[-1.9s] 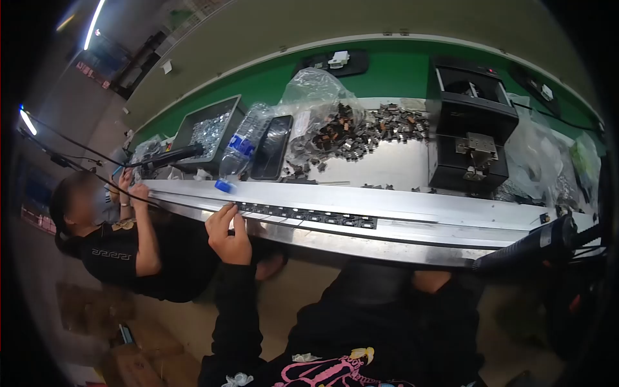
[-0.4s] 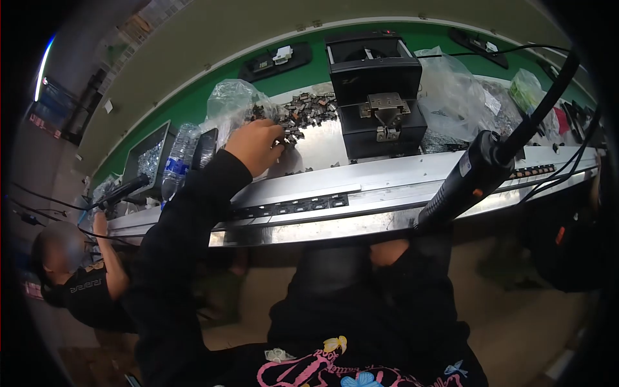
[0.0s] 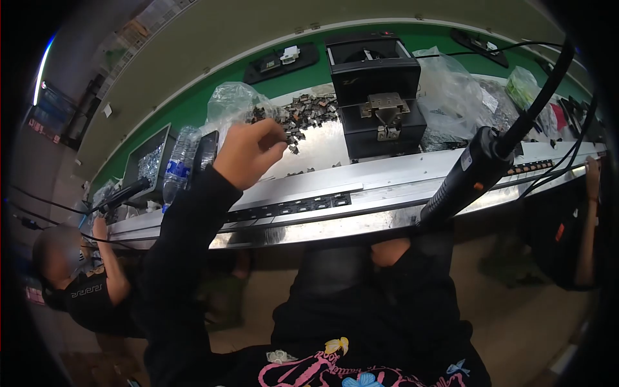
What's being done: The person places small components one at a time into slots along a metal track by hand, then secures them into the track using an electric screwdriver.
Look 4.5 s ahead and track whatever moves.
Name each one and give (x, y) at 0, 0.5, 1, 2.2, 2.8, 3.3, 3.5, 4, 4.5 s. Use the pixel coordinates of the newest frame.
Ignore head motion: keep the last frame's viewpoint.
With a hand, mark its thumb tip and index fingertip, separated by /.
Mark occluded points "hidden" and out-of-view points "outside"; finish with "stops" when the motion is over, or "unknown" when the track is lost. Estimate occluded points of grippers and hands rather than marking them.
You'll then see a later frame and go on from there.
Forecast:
black electric screwdriver: (468, 177) (468, 177) (471, 180) (497, 194) (518, 138) (423, 45) (421, 72) (402, 104) (387, 117)
small copper and metal component: (285, 138) (326, 198) (329, 198) (344, 200) stops
left hand: (281, 149)/(278, 142) (319, 207)/(324, 192) (320, 205)/(324, 192) (334, 206)/(339, 200) (333, 205)/(335, 198) (334, 205)/(334, 197) (334, 204)/(333, 198) (333, 204)/(333, 198) (332, 210)/(332, 197)
right hand: (369, 245)/(362, 224) (454, 273)/(467, 235) (416, 192)/(442, 162) (444, 199)/(474, 165) (476, 125)/(481, 93) (364, 50)/(376, 29) (359, 82)/(366, 47) (327, 134)/(335, 93) (298, 175)/(305, 148)

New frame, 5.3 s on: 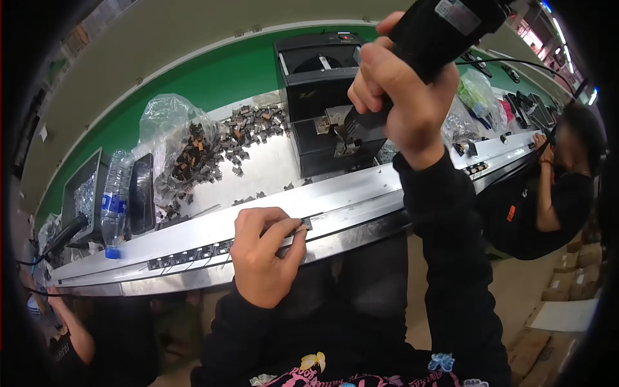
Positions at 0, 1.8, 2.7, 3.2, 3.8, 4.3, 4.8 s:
black electric screwdriver: (423, 50) (324, 162) (322, 169) (317, 177) (418, 50) (403, 107) (453, 140)
left hand: (297, 231)/(295, 223) (294, 237)/(285, 224) (295, 238)/(285, 225) (297, 236)/(290, 222) (298, 231)/(290, 223) (299, 233)/(294, 224) (289, 242)/(290, 226)
right hand: (367, 49)/(374, 23) (248, 194)/(263, 137) (243, 215)/(242, 171) (247, 239)/(245, 191) (373, 48)/(387, 15) (314, 133)/(334, 72) unknown

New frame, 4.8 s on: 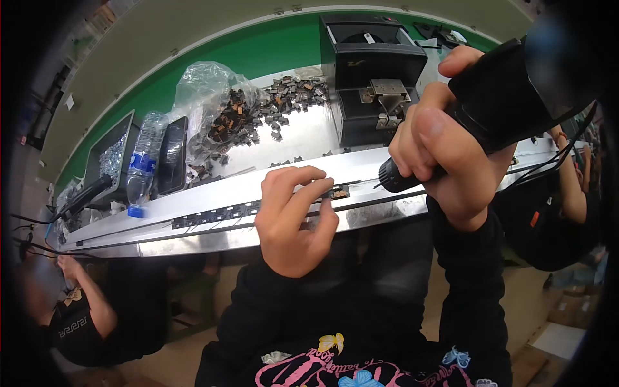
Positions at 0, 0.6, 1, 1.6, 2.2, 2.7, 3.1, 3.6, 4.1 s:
black electric screwdriver: (494, 104) (531, 147) (525, 148) (477, 141) (427, 126) (375, 116) (441, 99) (456, 38) (395, 91)
left hand: (326, 204)/(330, 186) (285, 113)/(292, 104) (296, 108)/(301, 101) (314, 204)/(319, 196) (313, 203)/(317, 197) (314, 208)/(315, 198) (316, 205)/(318, 200) (314, 201)/(310, 191) (310, 202)/(303, 190)

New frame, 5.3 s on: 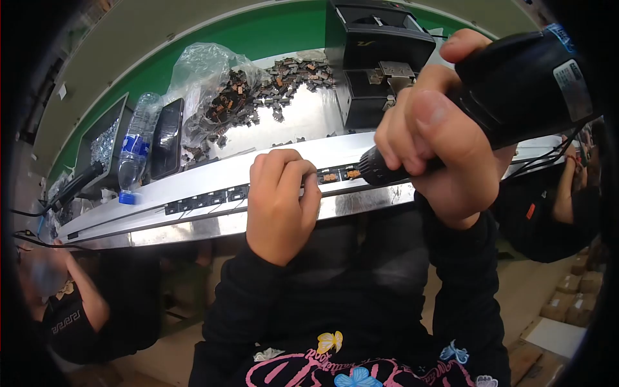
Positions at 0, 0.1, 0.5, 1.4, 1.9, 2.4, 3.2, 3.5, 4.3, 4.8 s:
black electric screwdriver: (493, 102) (473, 98) (404, 88) (376, 88) (527, 39) (480, 24) (493, 63) (514, 81) (479, 95) (435, 83)
left hand: (308, 177)/(309, 173) (307, 178)/(309, 174) (304, 179)/(306, 173) (324, 185)/(321, 173) (326, 186)/(336, 170) (292, 189)/(301, 174) (275, 160)/(283, 146) (276, 119)/(282, 114) (286, 183)/(294, 167) (281, 190)/(285, 178)
right hand: (424, 95)/(421, 25) (392, 99)/(401, 31) (311, 119)/(327, 58) (285, 153)/(290, 83) (480, 16)/outside (431, 10)/outside (462, 44)/(451, 4) (480, 64)/(474, 22) (429, 89)/(416, 28) (368, 91)/(367, 27)

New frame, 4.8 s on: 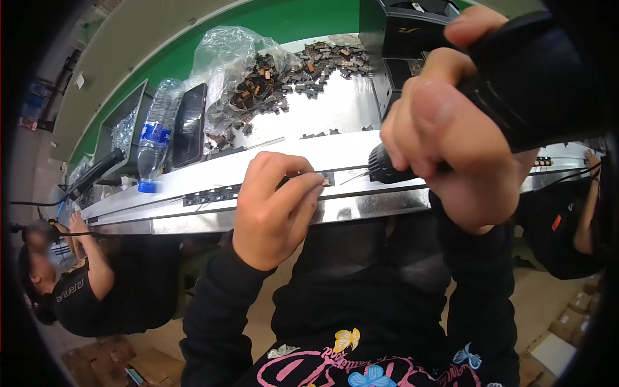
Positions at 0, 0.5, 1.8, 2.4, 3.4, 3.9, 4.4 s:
black electric screwdriver: (508, 97) (442, 84) (540, 21) (508, 64) (444, 75) hidden (520, 15)
small copper and metal component: (326, 180) (325, 181) (354, 177) (366, 176) (367, 175) (367, 175) (387, 174)
left hand: (311, 188)/(316, 176) (313, 188)/(315, 181) (343, 187)/(350, 178) (360, 183)/(354, 167) (359, 187)/(350, 168) (365, 184)/(360, 173) (321, 185)/(325, 159)
right hand: (429, 94)/(424, 11) (325, 111)/(344, 39) (475, 6)/outside (393, 83)/(417, 17) (323, 138)/(346, 72) unknown

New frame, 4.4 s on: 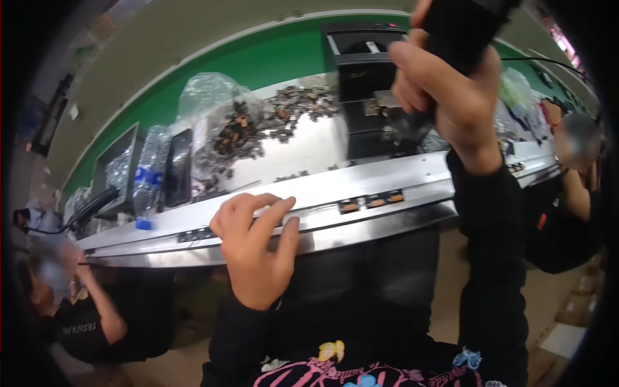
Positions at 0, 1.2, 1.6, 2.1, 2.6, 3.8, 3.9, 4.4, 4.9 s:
black electric screwdriver: (450, 44) (431, 149) (340, 139) (316, 144) (293, 158) (460, 50) (471, 74) (354, 122) (325, 156)
small copper and metal component: hidden (262, 225) (269, 224) (272, 224) (271, 224) (322, 213) (322, 213) (313, 216) hidden
left hand: (290, 222)/(290, 202) (257, 233)/(255, 224) (260, 231)/(260, 220) (266, 229)/(265, 224) (265, 232)/(264, 226) (315, 220)/(315, 211) (316, 220)/(311, 209) (312, 222)/(303, 207) (310, 223)/(300, 211)
right hand: (400, 50)/(412, 23) (343, 169)/(360, 82) (253, 193)/(263, 126) (237, 197)/(240, 141) (231, 205)/(223, 162) (406, 57)/(423, 17) (399, 89)/(433, 28) (269, 172)/(281, 106) (255, 196)/(266, 133)

